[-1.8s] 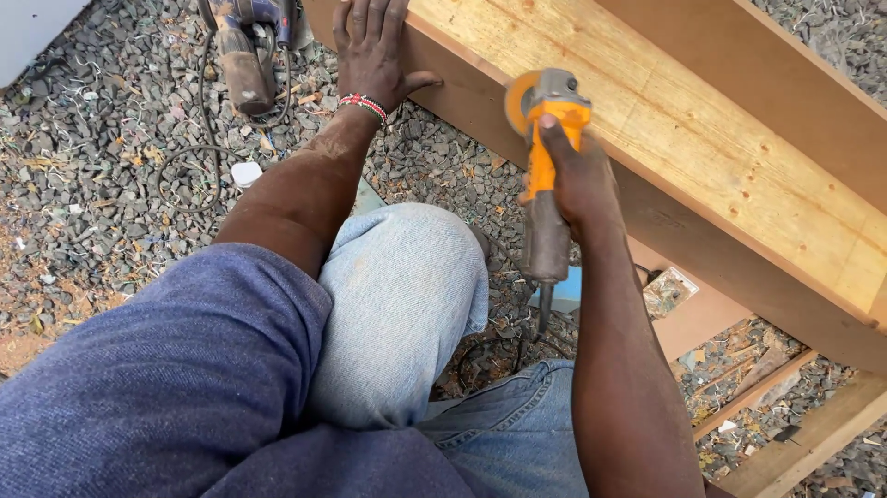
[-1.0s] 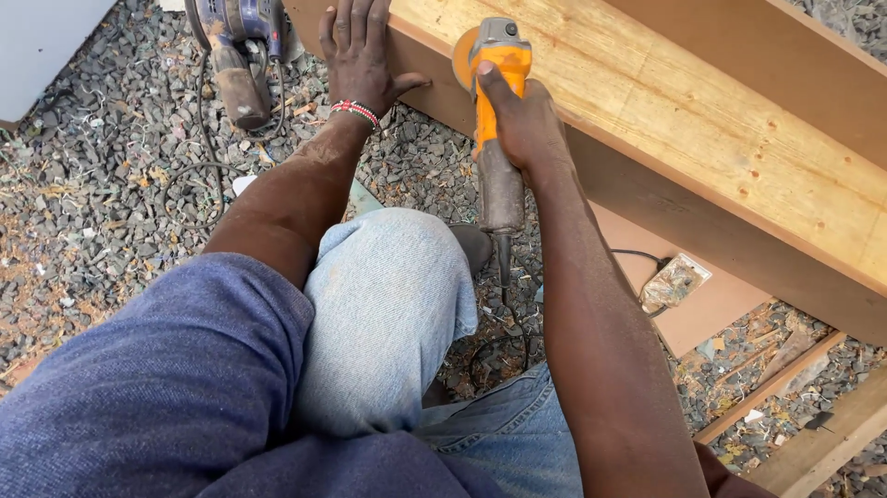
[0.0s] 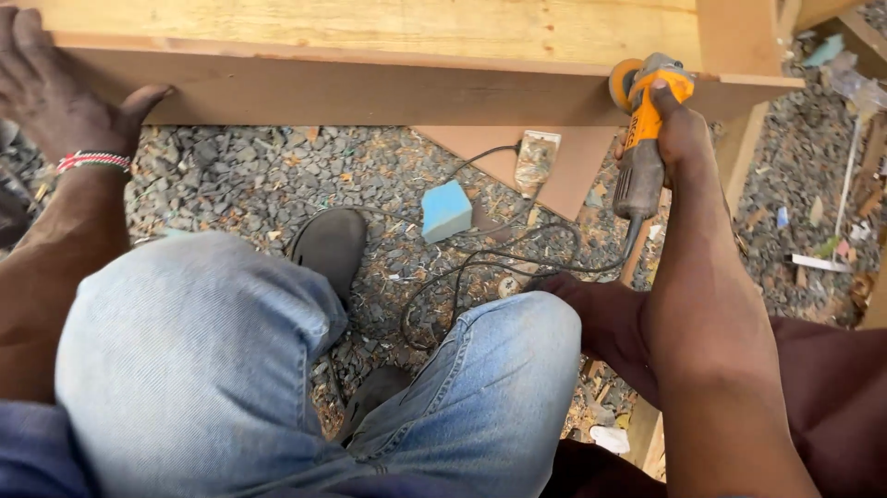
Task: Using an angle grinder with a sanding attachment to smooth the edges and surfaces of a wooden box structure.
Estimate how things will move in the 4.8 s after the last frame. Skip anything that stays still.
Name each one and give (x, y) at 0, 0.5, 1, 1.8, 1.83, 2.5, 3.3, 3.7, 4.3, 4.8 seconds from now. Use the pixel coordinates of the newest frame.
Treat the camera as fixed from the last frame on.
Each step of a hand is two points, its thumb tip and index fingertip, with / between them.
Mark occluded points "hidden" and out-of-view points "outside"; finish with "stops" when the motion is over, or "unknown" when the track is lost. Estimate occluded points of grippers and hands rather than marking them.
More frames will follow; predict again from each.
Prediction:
orange angle grinder: (647, 129) (765, 133) (725, 105) (379, 107) (359, 112) (257, 102) (736, 125) (674, 117) (329, 117) (175, 123)
left hand: (171, 84)/(27, 20) (110, 117)/(172, 79) (82, 97)/(155, 76) (156, 89)/(43, 45) (156, 89)/(42, 44) (156, 91)/(30, 32) (107, 94)/(154, 80) (157, 102)/(27, 61) (159, 98)/(23, 58) (118, 111)/outside
right hand: (657, 79)/(635, 108) (779, 79)/(759, 100) (728, 62)/(713, 85) (346, 65)/(365, 89) (321, 67)/(344, 91) (199, 60)/(261, 68) (740, 84)/(731, 105) (674, 81)/(669, 100) (284, 72)/(311, 94) (103, 102)/(163, 96)

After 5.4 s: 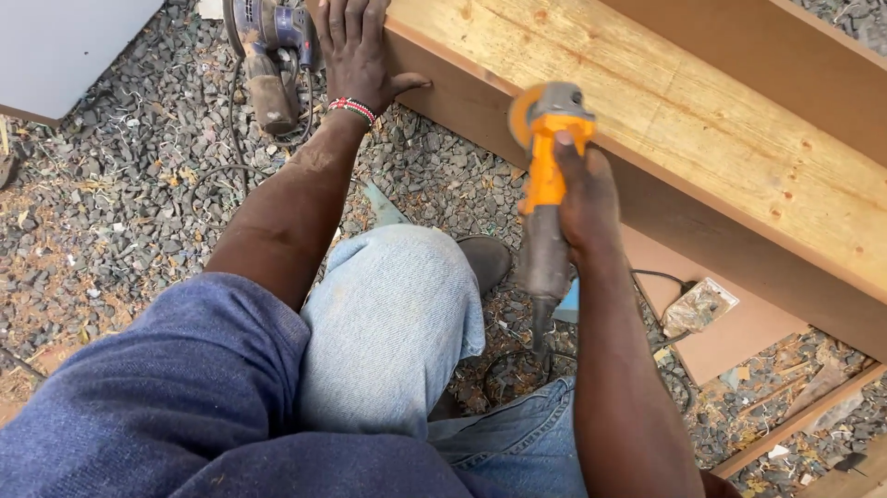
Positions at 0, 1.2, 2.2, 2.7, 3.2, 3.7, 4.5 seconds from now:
orange angle grinder: (552, 183) (522, 162) outside (704, 210) (548, 170) (760, 296) outside
right hand: (560, 134)/(536, 148) (530, 110)/(518, 128) outside (730, 175)/(711, 186) (547, 125)/(532, 149) (802, 261)/(756, 270) outside

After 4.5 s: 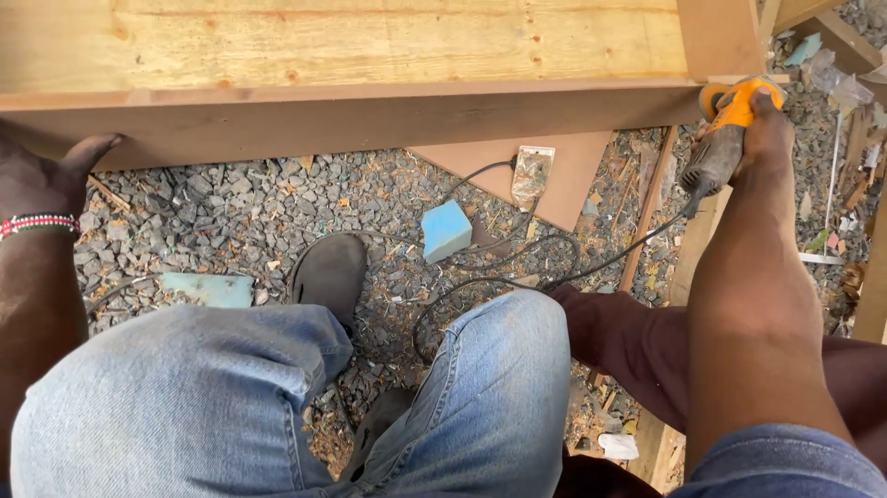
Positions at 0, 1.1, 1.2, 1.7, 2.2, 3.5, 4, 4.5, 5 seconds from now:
orange angle grinder: (726, 130) (624, 121) (577, 123) (276, 147) (118, 147) (367, 157) (542, 152) (586, 150) (697, 131)
left hand: (106, 227)/(131, 110) (119, 212)/(115, 116) (115, 206)/(64, 121) (108, 136)/outside (112, 140)/outside (106, 129)/outside (111, 131)/outside (57, 181)/(109, 115) (73, 164)/(124, 98)
right hand: (763, 89)/(740, 101) (649, 64)/(612, 100) (598, 64)/(569, 102) (235, 83)/(256, 139) (26, 82)/(128, 111) (320, 114)/(342, 129) (526, 104)/(522, 127) (578, 109)/(569, 130) (712, 86)/(696, 106)

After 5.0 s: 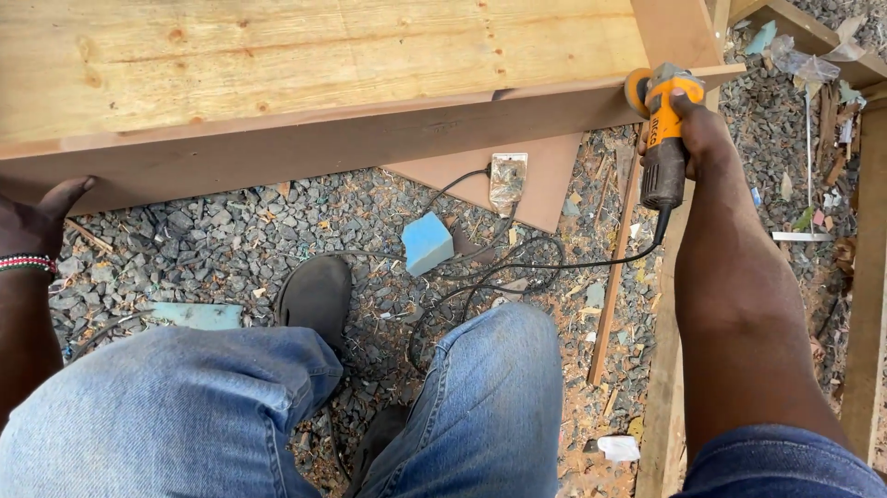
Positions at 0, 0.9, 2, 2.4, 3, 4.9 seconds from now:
orange angle grinder: (667, 131) (469, 140) (143, 200) (545, 128) (619, 127) (485, 150)
right hand: (674, 87)/(663, 107) (456, 100)/(454, 128) (92, 167)/(159, 194) (543, 86)/(531, 108) (635, 76)/(611, 103) (480, 102)/(470, 129)

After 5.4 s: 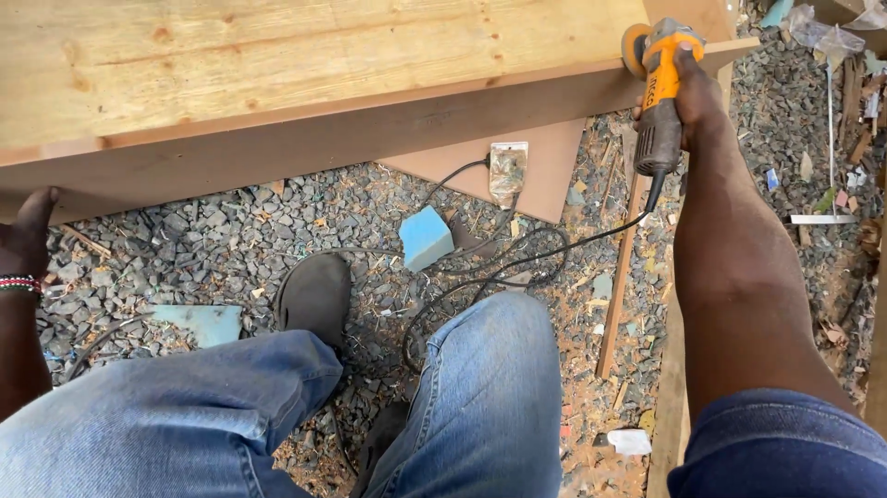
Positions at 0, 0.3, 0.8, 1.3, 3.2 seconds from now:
orange angle grinder: (661, 93) (598, 104) (305, 165) (64, 215) (561, 109)
left hand: (26, 212)/(58, 156) (50, 188)/outside (41, 190)/outside (43, 187)/outside unknown
right hand: (680, 41)/(651, 67) (608, 56)/(586, 84) (271, 121)/(292, 161) outside/(56, 212) (563, 57)/(548, 94)

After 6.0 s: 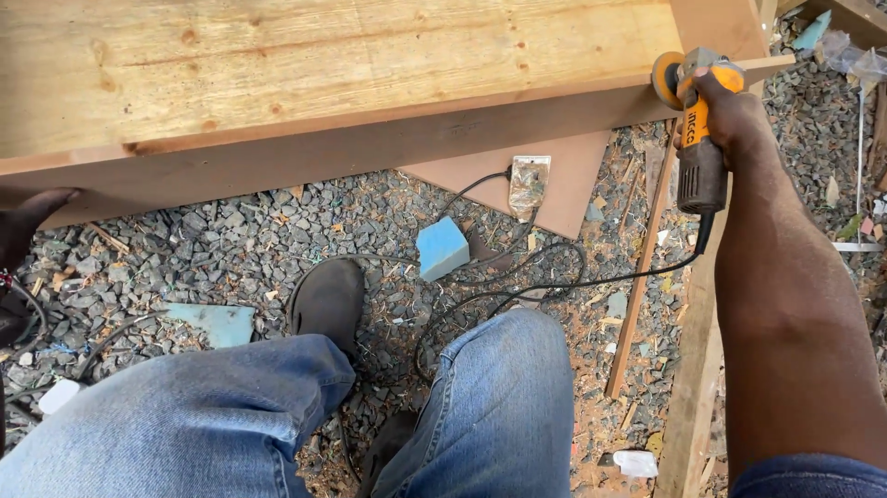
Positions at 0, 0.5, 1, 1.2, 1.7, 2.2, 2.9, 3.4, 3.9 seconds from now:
orange angle grinder: (701, 127) (592, 124) (354, 161) (245, 179) (127, 183) (183, 167) (377, 147) (579, 151) (678, 127)
right hand: (697, 67)/(701, 105) (581, 64)/(588, 102) (302, 113)/(357, 149) (158, 144)/(238, 160) outside/(132, 126) (77, 147)/(167, 118) (307, 121)/(361, 118) (549, 110)/(577, 121) (666, 78)/(683, 106)

